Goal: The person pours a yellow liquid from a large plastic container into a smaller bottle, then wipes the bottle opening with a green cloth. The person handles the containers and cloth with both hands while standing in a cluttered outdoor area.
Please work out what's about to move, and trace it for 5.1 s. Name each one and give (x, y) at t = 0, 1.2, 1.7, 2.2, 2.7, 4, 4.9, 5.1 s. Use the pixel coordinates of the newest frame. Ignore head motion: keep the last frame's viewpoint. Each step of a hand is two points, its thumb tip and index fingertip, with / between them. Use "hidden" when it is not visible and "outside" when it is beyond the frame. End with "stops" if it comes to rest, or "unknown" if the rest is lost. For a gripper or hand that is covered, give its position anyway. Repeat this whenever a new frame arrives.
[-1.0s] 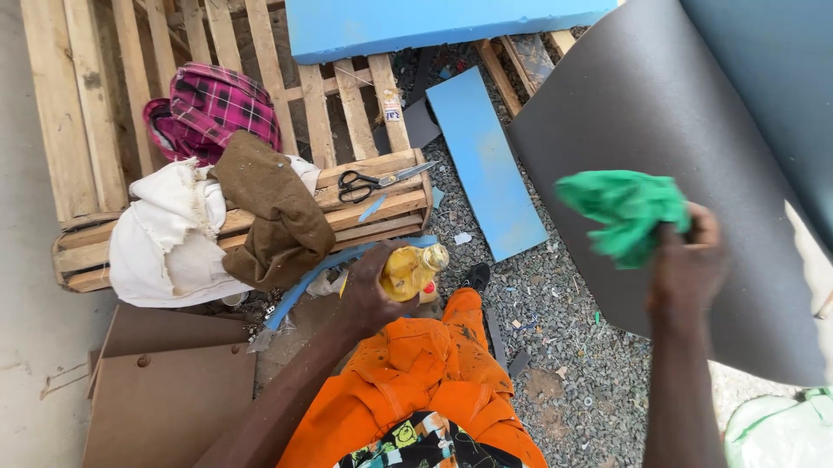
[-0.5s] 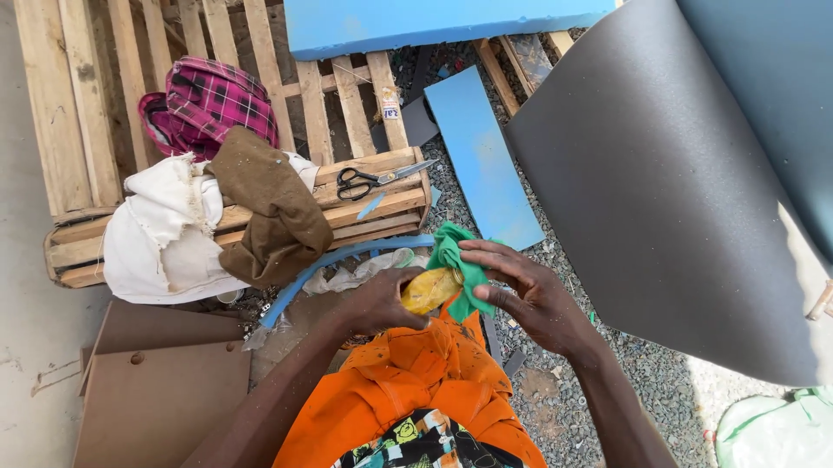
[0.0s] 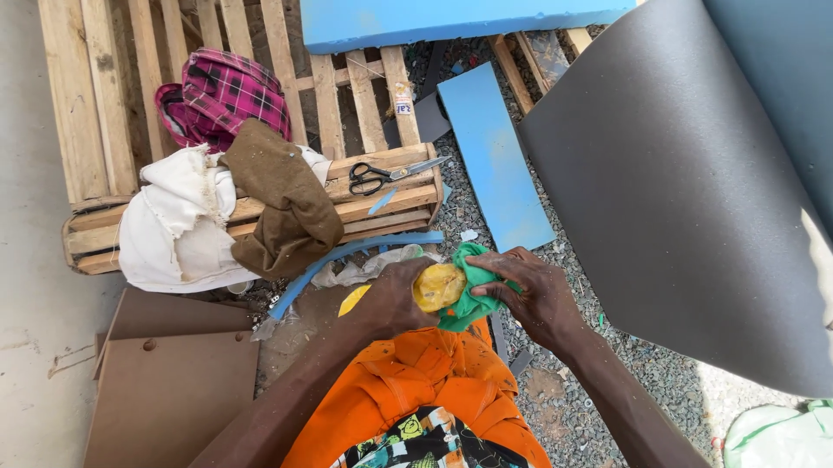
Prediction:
plastic bottle of yellow liquid: (439, 286) (429, 278) (444, 280) (444, 267) (419, 257) (557, 314) outside outside
green cloth: (472, 286) (475, 247) (485, 263) (492, 266) (614, 207) (426, 256) stops
left hand: (435, 315)/(437, 271) (442, 318)/(453, 250) (455, 317)/(446, 265) (453, 295)/(431, 250) (428, 290)/(408, 242) (602, 360)/(535, 270) outside outside
right hand: (479, 282)/(471, 253) (458, 285)/(450, 252) (481, 281)/(472, 250) (492, 264)/(498, 239) (649, 203)/(664, 190) (530, 347)/(540, 333) outside outside

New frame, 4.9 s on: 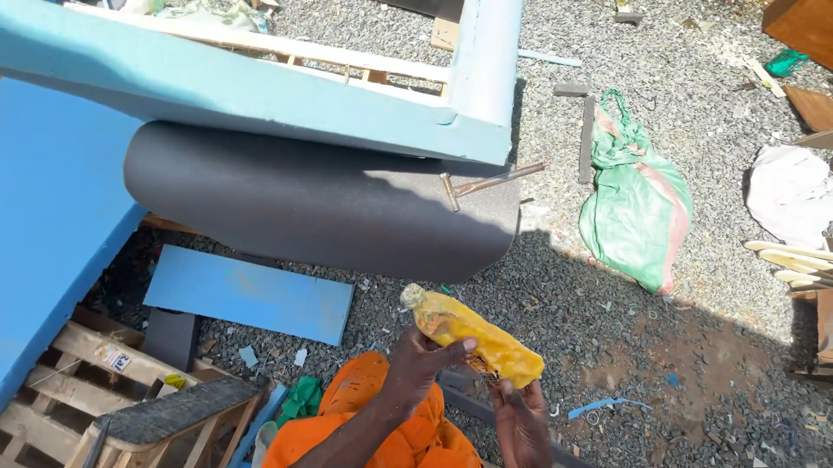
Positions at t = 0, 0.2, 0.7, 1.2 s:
plastic bottle of yellow liquid: (475, 338) (514, 319) (578, 215) (671, 123)
left hand: (473, 342)/(463, 327) (512, 316)/(508, 303) (588, 219)/(581, 202) (578, 151)/(573, 161)
right hand: (506, 382)/(521, 353) (555, 357)/(553, 333) (613, 233)/(603, 219) (702, 116)/(695, 112)

